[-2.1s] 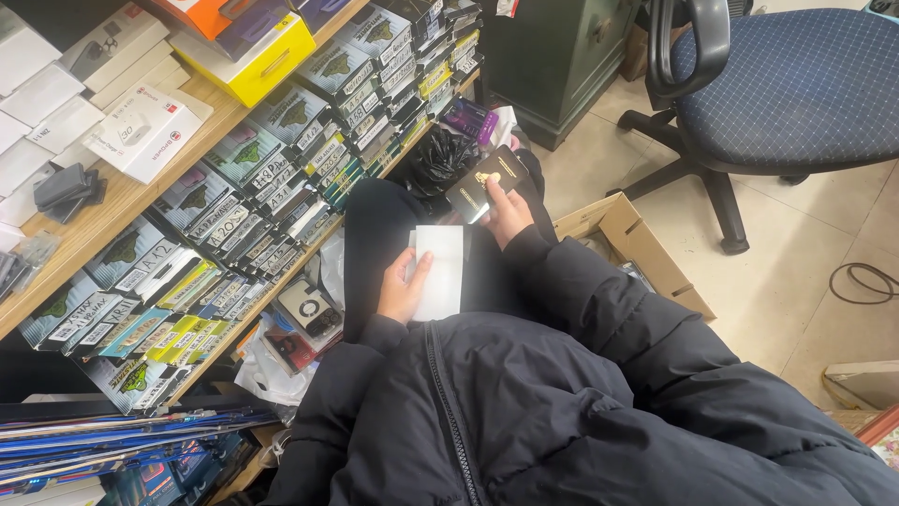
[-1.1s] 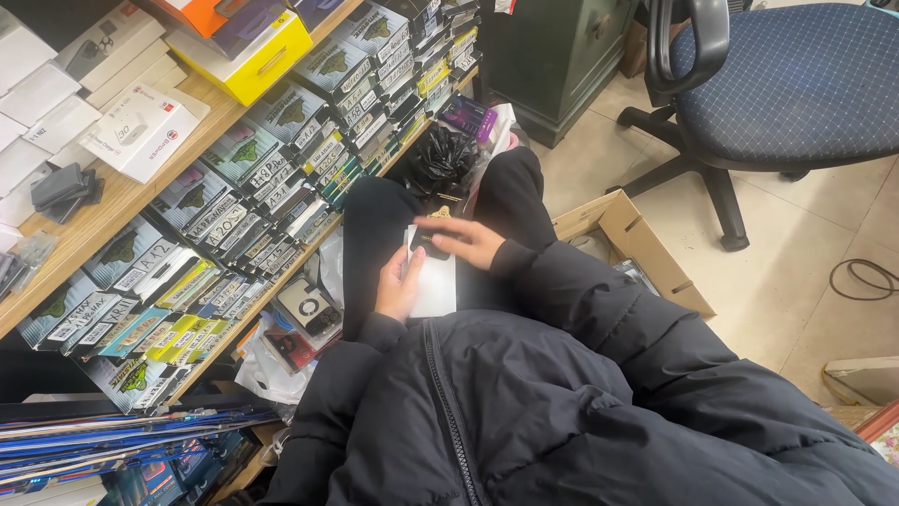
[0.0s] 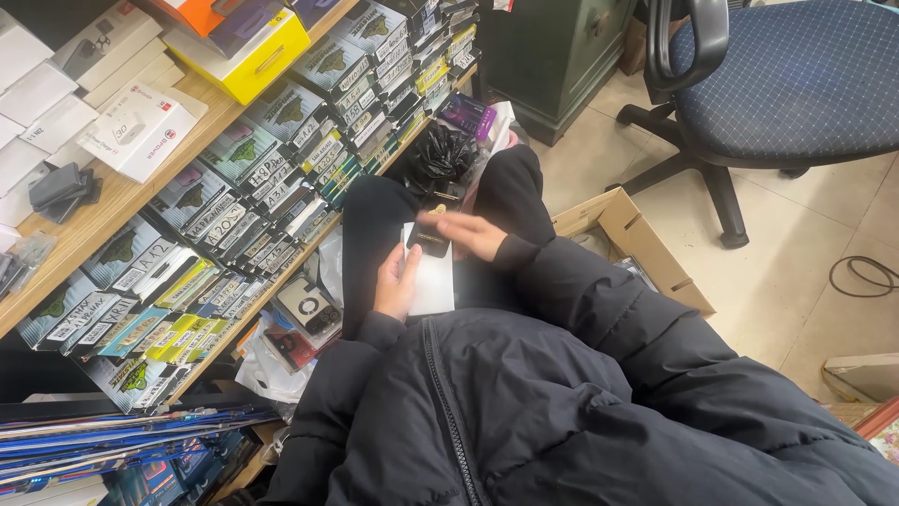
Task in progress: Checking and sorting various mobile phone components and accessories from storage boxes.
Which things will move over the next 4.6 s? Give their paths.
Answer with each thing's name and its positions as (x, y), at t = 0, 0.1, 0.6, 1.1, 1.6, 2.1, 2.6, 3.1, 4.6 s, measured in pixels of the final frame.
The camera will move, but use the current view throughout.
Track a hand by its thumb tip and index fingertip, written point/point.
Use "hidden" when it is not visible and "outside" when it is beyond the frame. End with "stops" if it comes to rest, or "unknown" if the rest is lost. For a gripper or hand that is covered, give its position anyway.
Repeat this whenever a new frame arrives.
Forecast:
right hand: (436, 222)/(422, 213) (426, 240)/(411, 241) (430, 239)/(414, 234) (443, 215)/(434, 199) (443, 218)/(430, 201) (432, 241)/(421, 242) (429, 243)/(410, 239) (440, 221)/(429, 201) (445, 213)/(436, 190)

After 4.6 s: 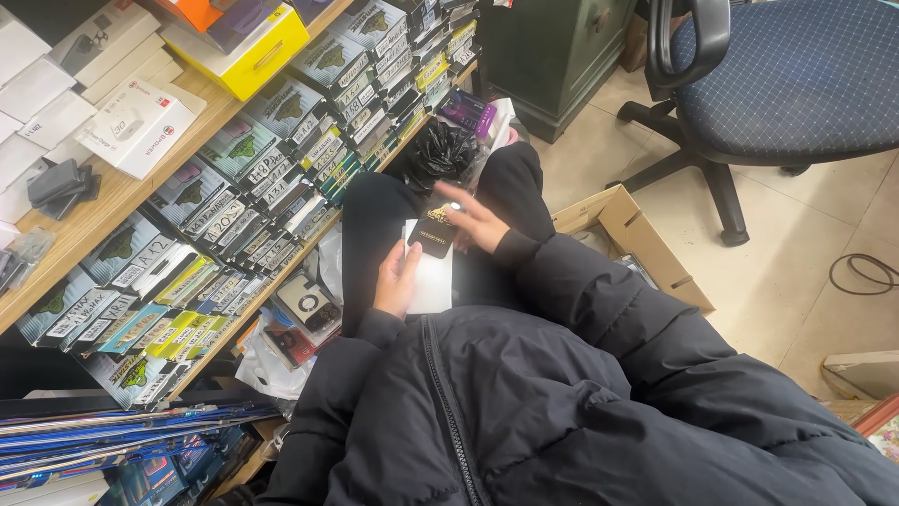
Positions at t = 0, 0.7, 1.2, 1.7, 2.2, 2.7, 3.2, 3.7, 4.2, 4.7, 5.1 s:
black screen protector with gold logo: (441, 218) (434, 214) (423, 207) (436, 214) (437, 216) (437, 218) (438, 217) (437, 216) (437, 217) (435, 215) (424, 209)
right hand: (446, 210)/(437, 187) (452, 204)/(443, 182) (433, 234)/(421, 236) (428, 237)/(411, 228) (435, 226)/(420, 213) (438, 221)/(425, 200) (444, 214)/(435, 192) (447, 209)/(441, 181) (450, 209)/(445, 178) (448, 213)/(437, 190) (432, 241)/(419, 246)

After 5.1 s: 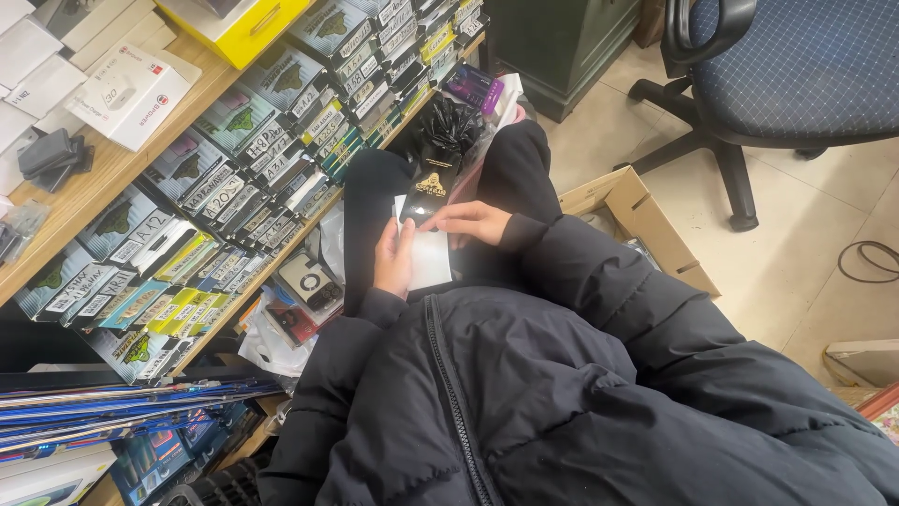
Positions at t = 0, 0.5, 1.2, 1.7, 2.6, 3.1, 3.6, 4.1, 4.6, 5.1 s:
black screen protector with gold logo: (430, 188) (446, 197) (447, 199) (448, 199) (441, 193) (432, 191) (439, 193) (445, 198) stops
right hand: (437, 222)/(424, 227) (452, 190)/(444, 161) (446, 201)/(434, 179) (457, 187)/(451, 158) (436, 219)/(417, 214) (440, 212)/(425, 210) (452, 190)/(440, 172) (443, 199)/(429, 186) (440, 210)/(425, 195) (448, 191)/(446, 192)

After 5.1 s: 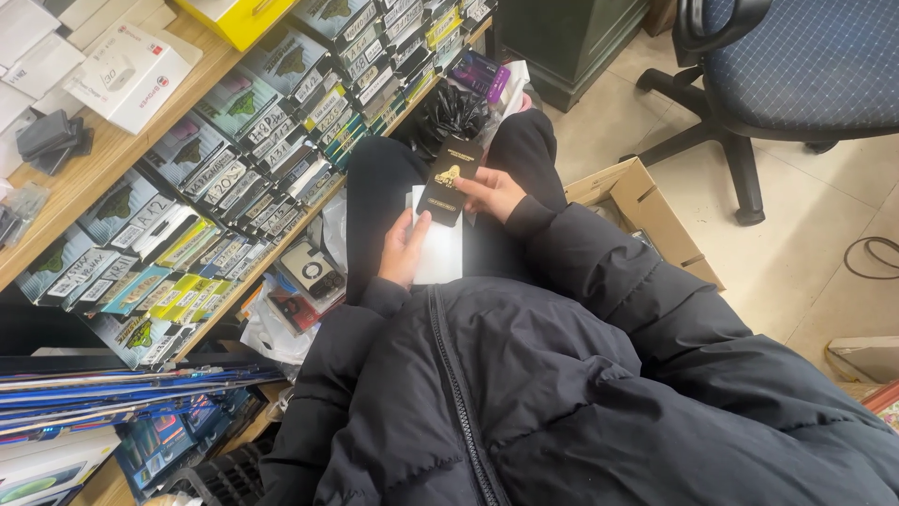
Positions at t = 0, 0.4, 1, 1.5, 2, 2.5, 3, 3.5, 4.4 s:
black screen protector with gold logo: (449, 180) (449, 186) (468, 150) (460, 163) (450, 179) (445, 185) (432, 232) hidden hidden
translucent white sleeve: (440, 240) (444, 240) (443, 241) (441, 240) (443, 240) (439, 239) (431, 241) (436, 237) (626, 277)
translucent white sleeve: hidden (415, 200) (413, 203) (409, 203) (411, 204) (409, 203) (402, 201) (404, 197) (354, 261)
left hand: (429, 210)/(433, 212) (428, 202)/(425, 207) (431, 216)/(438, 229) (423, 213)/(424, 237) (424, 214)/(422, 238) (418, 212)/(433, 214) (408, 210)/(425, 220) (406, 209)/(422, 207) (346, 238)/(327, 241)
right hand: (452, 179)/(449, 181) (451, 178)/(454, 190) (472, 152)/(467, 154) (462, 164)/(457, 165) (455, 179)/(462, 152) (451, 185)/(454, 147) (444, 209)/(433, 193) (446, 204)/(440, 194) (639, 281)/(649, 279)

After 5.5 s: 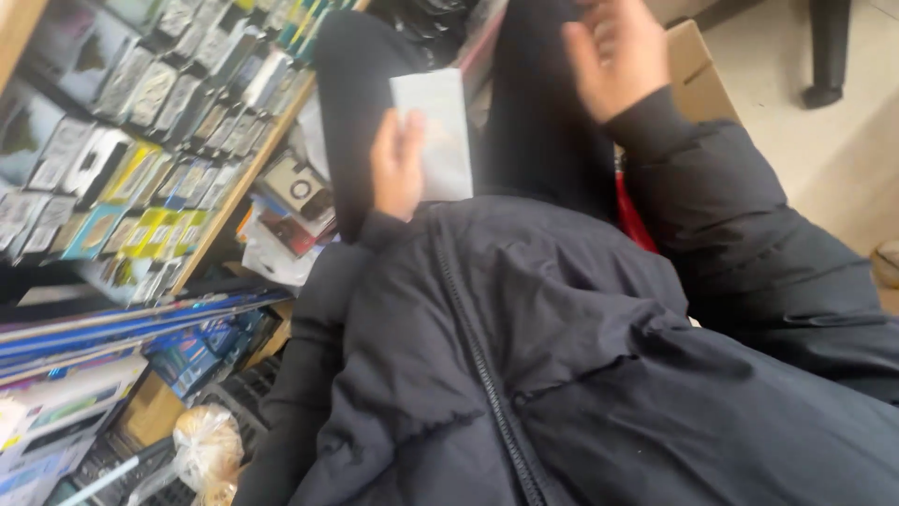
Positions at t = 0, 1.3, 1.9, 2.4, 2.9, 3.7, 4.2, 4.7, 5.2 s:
translucent white sleeve: (434, 136) (429, 152) (425, 158) (421, 146) (417, 150) (402, 160) (400, 157) (399, 154) (392, 153)
black screen protector with gold logo: hidden hidden hidden (424, 75) (444, 76) (413, 100) (412, 98) (408, 97) (393, 94)
left hand: (413, 120)/(416, 137) (415, 144)/(426, 146) (425, 157)/(437, 146) (418, 150)/(428, 142) (412, 146)/(426, 138) (395, 140)/(403, 158) (391, 137)/(404, 141) (386, 135)/(401, 126) (379, 133)/(390, 129)
right hand: (578, 34)/(580, 13) (425, 83)/(453, 108) (426, 107)/(429, 121) (434, 68)/(443, 94) (460, 37)/(458, 50) (409, 122)/(388, 87) (418, 92)/(406, 49) (427, 85)/(413, 54) (417, 102)/(399, 78)

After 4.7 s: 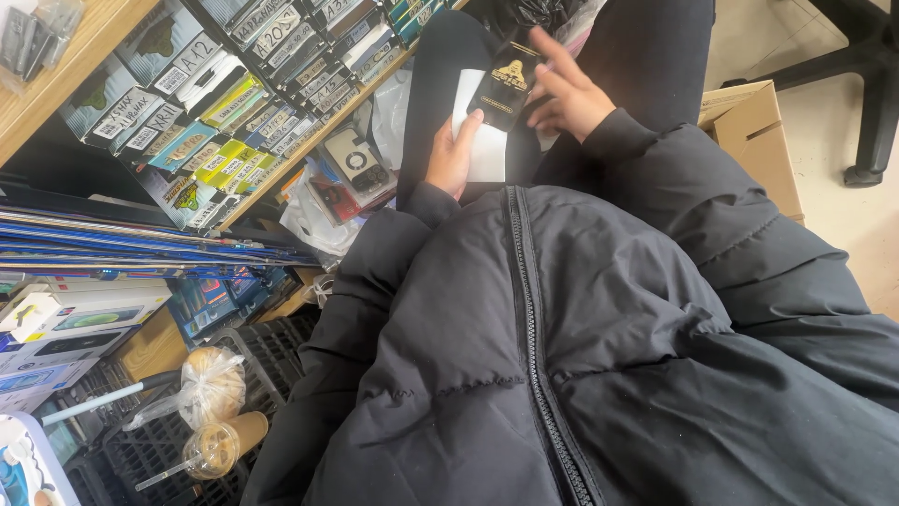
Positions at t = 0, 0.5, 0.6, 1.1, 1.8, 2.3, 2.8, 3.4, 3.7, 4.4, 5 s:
right hand: (537, 69)/(526, 41) (526, 81)/(508, 60) (512, 107)/(483, 107) (524, 85)/(505, 64) (517, 93)/(494, 78) (516, 93)/(494, 72) (528, 81)/(518, 46) (531, 81)/(521, 47) (513, 111)/(488, 115) (519, 94)/(499, 83) (517, 98)/(494, 80)

